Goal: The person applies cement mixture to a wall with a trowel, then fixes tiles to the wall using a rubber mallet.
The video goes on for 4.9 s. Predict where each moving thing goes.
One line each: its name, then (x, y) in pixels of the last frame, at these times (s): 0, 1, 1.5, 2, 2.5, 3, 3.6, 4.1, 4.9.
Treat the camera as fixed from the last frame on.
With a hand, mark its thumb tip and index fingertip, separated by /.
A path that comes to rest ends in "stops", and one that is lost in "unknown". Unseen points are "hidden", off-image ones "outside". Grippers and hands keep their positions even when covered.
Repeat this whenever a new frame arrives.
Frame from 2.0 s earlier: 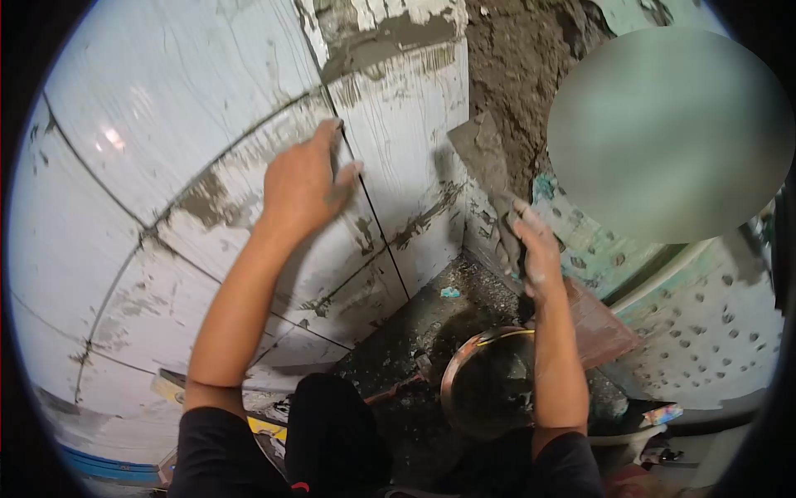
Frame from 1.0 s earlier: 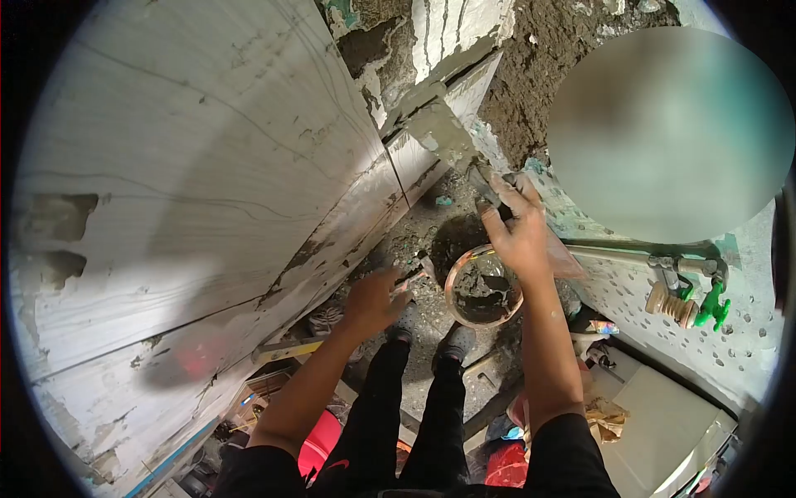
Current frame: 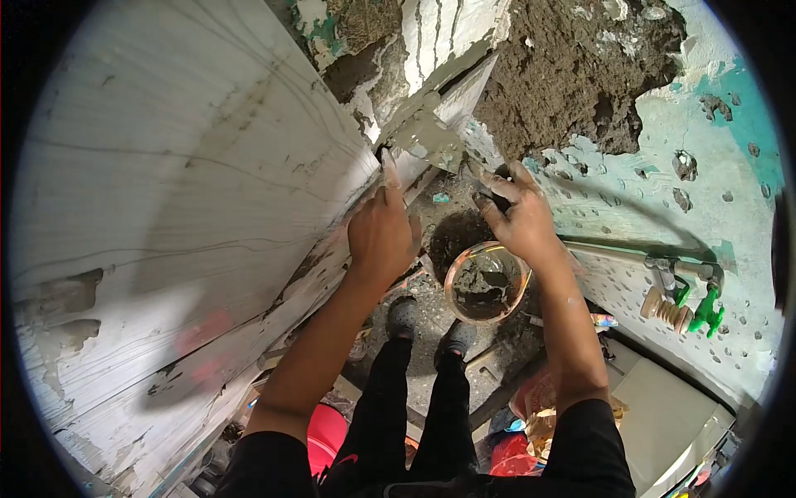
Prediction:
metal trowel with dark handle: (450, 152) (503, 140) (506, 148) (475, 321) (475, 354) (491, 381) (561, 414) (563, 390) (565, 391)
brown paper cement sack: (542, 421) (542, 421) (542, 421) (542, 421) (542, 421) (542, 421) (542, 421) (578, 421) (573, 415)
left hand: (407, 218)/(380, 157) (404, 218)/(378, 156) (401, 217)/(375, 158) (402, 215)/(392, 160) (388, 210)/(367, 164) (390, 209)/(370, 178) (393, 197)/(378, 139) (371, 185)/(368, 130) (368, 179)/(354, 124)
right hand: (485, 206)/(481, 175) (529, 179)/(529, 152) (508, 185)/(501, 187) (472, 336)/(481, 335) (479, 360)/(478, 364) (478, 398)/(483, 393) (558, 427)/(560, 424) (554, 400)/(551, 398) (562, 388)/(562, 393)

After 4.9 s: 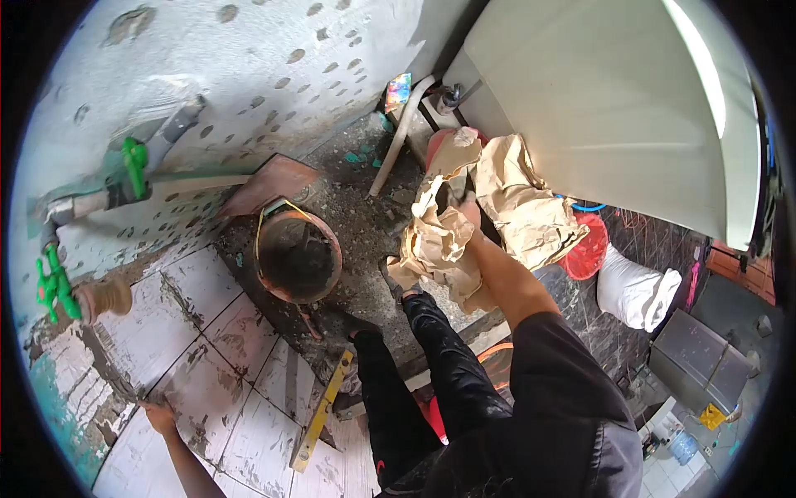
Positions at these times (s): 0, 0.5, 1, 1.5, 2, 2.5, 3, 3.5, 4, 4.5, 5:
metal trowel with dark handle: (463, 190) (491, 232) (357, 323) (106, 376) (95, 371) (101, 392) (114, 417) (108, 409) (88, 380) (97, 369) (107, 384)
brown paper cement sack: (483, 212) (475, 229) (365, 360) stops
right hand: (452, 199)/(466, 195) (498, 251)/(506, 234) (396, 377)/(388, 338) (114, 383)/(106, 370) (88, 367)/(85, 356) (90, 389)/(87, 375) (111, 417)/(108, 404) (101, 406)/(95, 393) (76, 374)/(71, 363) (102, 374)/(94, 356) (109, 383)/(106, 369)

